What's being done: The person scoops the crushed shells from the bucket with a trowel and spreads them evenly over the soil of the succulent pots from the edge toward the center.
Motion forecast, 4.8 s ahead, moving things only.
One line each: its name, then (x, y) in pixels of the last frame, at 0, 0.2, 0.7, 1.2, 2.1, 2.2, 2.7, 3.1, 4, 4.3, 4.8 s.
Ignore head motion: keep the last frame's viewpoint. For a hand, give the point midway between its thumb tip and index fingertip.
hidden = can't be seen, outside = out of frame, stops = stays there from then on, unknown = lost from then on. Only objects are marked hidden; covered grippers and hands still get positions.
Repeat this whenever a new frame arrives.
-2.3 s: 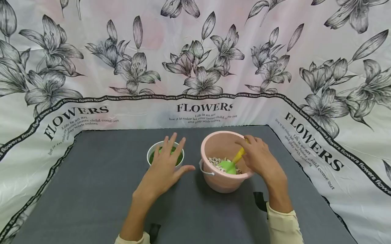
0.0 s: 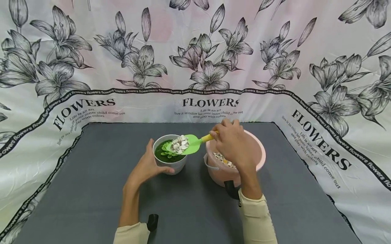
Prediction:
green trowel with yellow handle: (198, 142) (190, 144) (177, 146) (170, 142) (165, 143) (168, 141) (241, 132) (247, 147) (236, 154) (234, 153) (244, 146)
left hand: (166, 153) (164, 152) (165, 153) (165, 157) (165, 163) (164, 164) (190, 147) (220, 152) stops
right hand: (215, 134) (206, 135) (191, 139) (184, 135) (183, 136) (186, 134) (256, 127) (258, 139) (248, 152) (248, 148) (258, 143)

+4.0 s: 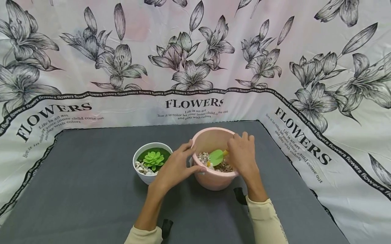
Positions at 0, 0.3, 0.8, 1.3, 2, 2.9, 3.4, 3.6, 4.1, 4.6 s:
green trowel with yellow handle: (221, 155) (219, 154) (228, 148) (235, 147) (208, 142) (161, 149) (157, 148) (156, 148) (156, 148) (177, 137)
left hand: (204, 156) (205, 156) (204, 156) (203, 156) (164, 150) (147, 160) (151, 166) (150, 163) (151, 164) (154, 168)
right hand: (233, 153) (232, 149) (243, 143) (253, 143) (227, 137) (175, 145) (174, 144) (172, 143) (172, 144) (195, 133)

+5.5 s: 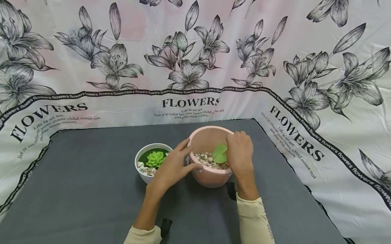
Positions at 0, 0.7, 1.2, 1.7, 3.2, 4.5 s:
green trowel with yellow handle: (223, 151) (218, 154) (217, 152) (225, 146) (176, 150) (154, 150)
left hand: (202, 154) (202, 155) (201, 155) (199, 152) (148, 160) (151, 166)
right hand: (236, 146) (233, 148) (232, 143) (243, 139) (193, 140) (167, 145)

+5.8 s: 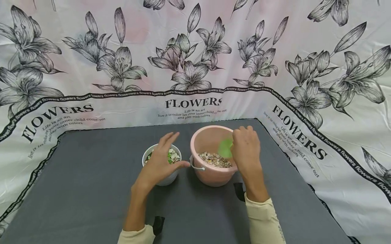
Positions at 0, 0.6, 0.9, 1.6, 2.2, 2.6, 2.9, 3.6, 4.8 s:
green trowel with yellow handle: (228, 146) (220, 151) (218, 151) (225, 147) (231, 145) (225, 142) (208, 145) (172, 153) (178, 137)
left hand: (187, 148) (204, 157) (204, 156) (203, 155) (201, 153) (182, 148) (166, 148) (155, 160) (157, 165)
right hand: (240, 142) (234, 146) (236, 146) (242, 140) (249, 139) (244, 137) (228, 138) (185, 144) (193, 132)

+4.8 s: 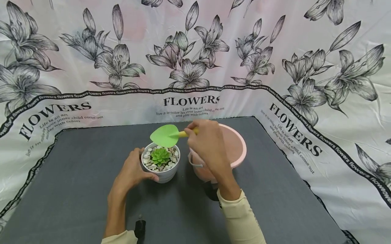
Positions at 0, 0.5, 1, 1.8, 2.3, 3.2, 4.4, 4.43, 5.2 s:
green trowel with yellow handle: (177, 135) (229, 134) (224, 146) (217, 149) (216, 150) (222, 148) (224, 140) (224, 140) (192, 144)
left hand: (156, 163) (159, 159) (189, 146) (202, 154) (203, 154) (202, 153) (193, 146) (192, 146) (160, 148)
right hand: (191, 130) (241, 131) (237, 140) (232, 145) (229, 146) (238, 142) (244, 132) (243, 132) (211, 136)

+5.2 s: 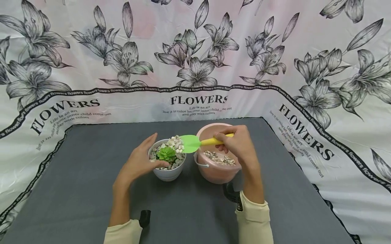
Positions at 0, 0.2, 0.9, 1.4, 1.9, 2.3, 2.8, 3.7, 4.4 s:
green trowel with yellow handle: (199, 144) (191, 146) (174, 146) (174, 144) (174, 142) (173, 138) (191, 129) (230, 148) (222, 149)
left hand: (167, 147) (161, 152) (162, 160) (162, 161) (162, 162) (162, 164) (164, 163) (208, 151) (208, 155)
right hand: (218, 136) (209, 138) (187, 136) (188, 137) (193, 137) (191, 133) (204, 123) (243, 145) (235, 143)

